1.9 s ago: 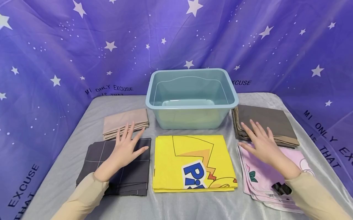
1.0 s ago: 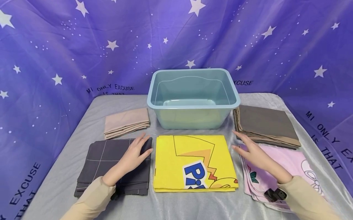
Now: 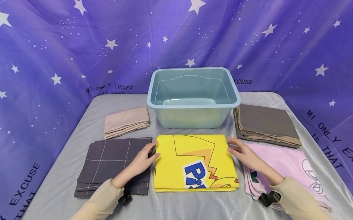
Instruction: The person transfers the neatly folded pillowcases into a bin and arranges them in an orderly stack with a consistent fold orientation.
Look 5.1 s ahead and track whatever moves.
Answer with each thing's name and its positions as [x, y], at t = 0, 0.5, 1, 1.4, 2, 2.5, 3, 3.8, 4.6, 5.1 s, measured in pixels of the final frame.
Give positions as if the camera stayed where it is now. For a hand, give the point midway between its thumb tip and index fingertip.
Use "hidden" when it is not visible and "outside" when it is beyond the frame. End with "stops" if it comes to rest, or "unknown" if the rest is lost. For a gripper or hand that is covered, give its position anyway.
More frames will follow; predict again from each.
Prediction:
yellow cartoon pillowcase: [195, 162] [195, 162] [195, 162] [195, 162] [196, 161] [196, 157] [197, 154] [197, 150] [197, 145] [198, 142]
left hand: [161, 148] [161, 148] [160, 147] [163, 151] [163, 150] [162, 147] [160, 144] [157, 139] [155, 136] [154, 132]
right hand: [231, 144] [230, 145] [230, 146] [229, 146] [230, 146] [231, 142] [233, 139] [237, 134] [244, 132] [246, 129]

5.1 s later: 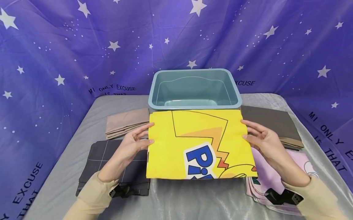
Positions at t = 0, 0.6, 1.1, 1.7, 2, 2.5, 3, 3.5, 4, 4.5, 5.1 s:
yellow cartoon pillowcase: [199, 142] [199, 133] [200, 125] [199, 116] [199, 111] [198, 104] [198, 96] [197, 90] [196, 85] stops
left hand: [155, 133] [155, 123] [157, 115] [157, 105] [157, 100] [159, 93] [160, 84] [160, 77] [160, 73] [162, 72] [163, 73]
right hand: [248, 130] [245, 119] [245, 111] [243, 102] [242, 97] [240, 90] [239, 83] [237, 77] [234, 71] [231, 70] [229, 71]

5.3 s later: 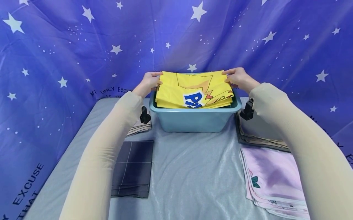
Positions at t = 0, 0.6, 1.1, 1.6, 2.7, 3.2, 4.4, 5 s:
yellow cartoon pillowcase: [194, 90] [195, 92] [195, 95] [194, 97] [192, 104] stops
left hand: [164, 77] [163, 78] [164, 80] [164, 83] [171, 88] [173, 95] [202, 121] [219, 135]
right hand: [227, 76] [227, 78] [227, 79] [230, 79] [237, 88] [247, 95] [275, 124] [291, 136]

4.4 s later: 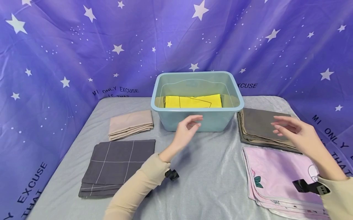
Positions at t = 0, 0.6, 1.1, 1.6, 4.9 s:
left hand: [204, 120] [221, 135] [231, 145] [238, 151] [256, 163]
right hand: [278, 123] [295, 136] [306, 143] [315, 153] unknown

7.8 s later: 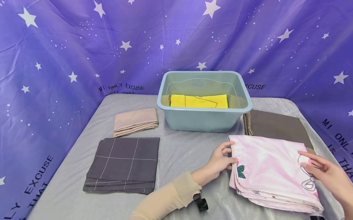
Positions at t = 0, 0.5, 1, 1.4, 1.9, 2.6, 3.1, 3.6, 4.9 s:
pink patterned pillowcase: [273, 167] [262, 164] [252, 161] [244, 159] [234, 157] [221, 154] [216, 153] [214, 150] [213, 136]
left hand: [241, 153] [231, 149] [221, 146] [213, 145] [203, 143] [190, 141] [184, 139] [181, 137] [178, 122]
right hand: [305, 158] [295, 154] [284, 150] [276, 148] [266, 144] [254, 141] [248, 138] [247, 135] [247, 119]

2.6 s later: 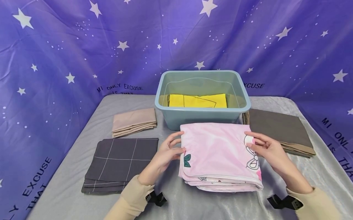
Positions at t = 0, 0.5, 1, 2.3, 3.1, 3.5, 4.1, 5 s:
pink patterned pillowcase: [219, 155] [214, 153] [212, 151] [210, 136] [208, 124] [207, 119] [205, 110] [204, 99]
left hand: [188, 141] [182, 140] [179, 138] [176, 122] [175, 111] [175, 107] [175, 98] [177, 87]
right hand: [252, 141] [246, 138] [245, 135] [245, 119] [239, 107] [237, 103] [235, 96] [235, 85]

